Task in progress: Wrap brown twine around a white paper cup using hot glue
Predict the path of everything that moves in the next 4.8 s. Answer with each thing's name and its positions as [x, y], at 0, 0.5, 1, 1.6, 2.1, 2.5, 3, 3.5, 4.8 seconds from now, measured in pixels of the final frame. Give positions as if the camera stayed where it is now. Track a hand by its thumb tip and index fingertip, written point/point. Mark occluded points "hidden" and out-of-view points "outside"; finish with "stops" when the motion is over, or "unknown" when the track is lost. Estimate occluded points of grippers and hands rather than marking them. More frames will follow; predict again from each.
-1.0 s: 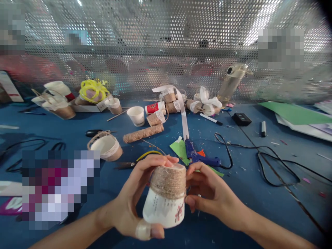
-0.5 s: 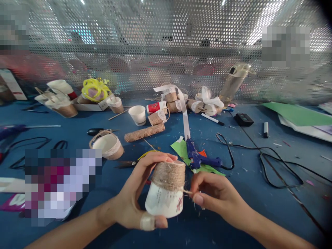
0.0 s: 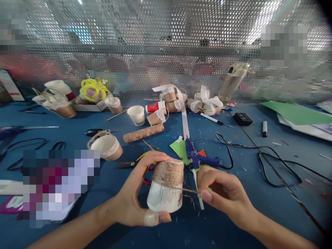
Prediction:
twine-wrapped white paper cup: [167, 185] [169, 190] [172, 192] [173, 195] [169, 197] [170, 198] [169, 195] [169, 170] [164, 160]
left hand: [167, 225]/[164, 160] [168, 237]/[167, 163] [169, 245]/[167, 164] outside/[168, 165] outside/[174, 168] outside/[171, 170] [174, 246]/[174, 167] [166, 190]/[163, 151] [161, 176]/[156, 143]
right hand: [200, 194]/[203, 200] [195, 184]/[198, 194] [192, 185]/[198, 195] [192, 188]/[196, 198] [186, 197]/[194, 204] [187, 196]/[193, 203] [186, 191]/[192, 198] [216, 190]/[211, 202] [190, 212]/[179, 212]

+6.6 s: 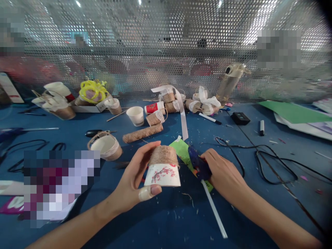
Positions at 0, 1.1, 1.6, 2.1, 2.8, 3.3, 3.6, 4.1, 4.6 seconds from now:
twine-wrapped white paper cup: [163, 167] [166, 167] [165, 171] [163, 172] [164, 172] [158, 174] [157, 173] [161, 177] [159, 176]
blue hot glue gun: [199, 165] [223, 173] [227, 183] [228, 187] [225, 192] [223, 189] [223, 192] [226, 196] [225, 194]
left hand: [159, 189]/[156, 146] [161, 190]/[157, 148] [160, 201]/[155, 150] [160, 202]/[157, 153] [161, 201]/[159, 154] [161, 209]/[155, 151] [162, 208]/[156, 149] [162, 211]/[161, 153] [154, 212]/[158, 151]
right hand: [216, 172]/[203, 163] [206, 172]/[214, 177] [208, 180]/[223, 186] [209, 183]/[225, 188] [212, 184]/[226, 189] [211, 184]/[225, 187] [210, 185]/[222, 190] [211, 184]/[223, 192] [210, 187]/[224, 191]

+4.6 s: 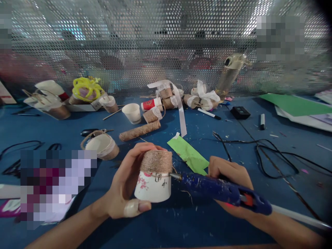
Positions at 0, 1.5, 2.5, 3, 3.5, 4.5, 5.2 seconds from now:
twine-wrapped white paper cup: [155, 176] [163, 194] [161, 181] [163, 185] [164, 190] [167, 195] [164, 201]
blue hot glue gun: [224, 192] [188, 155] stops
strand of brown twine: hidden hidden [185, 184] [184, 181] [184, 184] [184, 188] [184, 193]
left hand: [149, 214]/[153, 149] [157, 246]/[163, 166] [167, 208]/[171, 166] [168, 216]/[170, 169] [167, 225]/[168, 172] [166, 242]/[167, 175] [157, 245]/[166, 176]
right hand: [209, 184]/[223, 188] [184, 205]/[178, 164] [196, 189]/[195, 195] [191, 182]/[195, 192] [188, 185]/[192, 193] [182, 192]/[190, 200] [181, 196]/[188, 206]

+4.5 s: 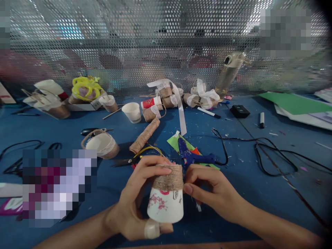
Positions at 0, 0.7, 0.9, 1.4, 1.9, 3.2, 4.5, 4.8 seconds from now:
twine-wrapped white paper cup: [167, 193] [164, 198] [164, 198] [163, 192] [165, 195] [164, 173] [170, 224] [161, 184]
roll of brown twine: [145, 136] [145, 136] [145, 136] [145, 136] [145, 136] [145, 136] [145, 136] [131, 139]
strand of brown twine: [184, 185] [184, 191] [184, 190] [184, 185] [183, 185] [182, 174] hidden [188, 182]
left hand: [166, 238]/[167, 173] [158, 241]/[166, 174] [158, 239]/[166, 175] [163, 237]/[162, 171] [165, 244]/[165, 173] [164, 197]/[163, 150] outside/[173, 190] [151, 226]/[158, 159]
right hand: [182, 190]/[190, 198] [181, 194]/[188, 204] [182, 192]/[188, 202] [187, 183]/[189, 193] [182, 188]/[186, 196] [186, 184]/[183, 173] [186, 187]/[180, 193] [209, 171]/[203, 183]

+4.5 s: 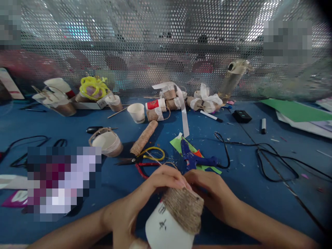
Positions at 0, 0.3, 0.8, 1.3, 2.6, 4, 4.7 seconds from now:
twine-wrapped white paper cup: [175, 220] [167, 182] [170, 180] [168, 178] [171, 170] [165, 167] [164, 168]
blue hot glue gun: [192, 158] [192, 158] [192, 158] [192, 157] [222, 161] [227, 195] [228, 192]
roll of brown twine: [144, 138] [139, 137] [133, 133] stops
strand of brown twine: hidden [192, 181] [193, 183] [181, 183] stops
left hand: outside/[179, 188] [156, 222]/[164, 158] [163, 220]/[169, 164] [163, 203]/[166, 154] [166, 197]/[163, 150] [169, 192]/[167, 157] [163, 197]/[158, 159]
right hand: [189, 188]/[183, 193] [212, 172]/[206, 183] [191, 211]/[192, 187] [205, 165]/[193, 151] [211, 163]/[214, 161] [212, 177]/[224, 190] [215, 181]/[226, 187]

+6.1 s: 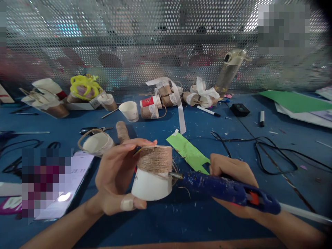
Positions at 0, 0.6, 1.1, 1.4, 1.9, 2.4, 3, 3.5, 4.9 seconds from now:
twine-wrapped white paper cup: [154, 173] [152, 172] [158, 178] [162, 178] [164, 176] [165, 179] [166, 183] [168, 188] [169, 181]
blue hot glue gun: [229, 191] [207, 174] [188, 155] stops
strand of brown twine: [175, 170] [175, 170] [175, 170] [183, 184] [186, 180] [186, 182] [186, 181] [187, 181] hidden
left hand: [146, 212]/[135, 149] [133, 220]/[135, 145] [154, 215]/[146, 154] [160, 214]/[152, 158] [160, 210]/[152, 160] [160, 214]/[148, 164] [161, 222]/[148, 170] [162, 232]/[147, 176] [160, 213]/[168, 169]
right hand: [211, 185]/[229, 187] [204, 174]/[209, 173] [200, 163]/[189, 155] [192, 181]/[184, 173] [196, 180]/[198, 196] [194, 181]/[196, 196] [190, 177]/[194, 192] [188, 178]/[190, 193] [186, 201]/[180, 163]

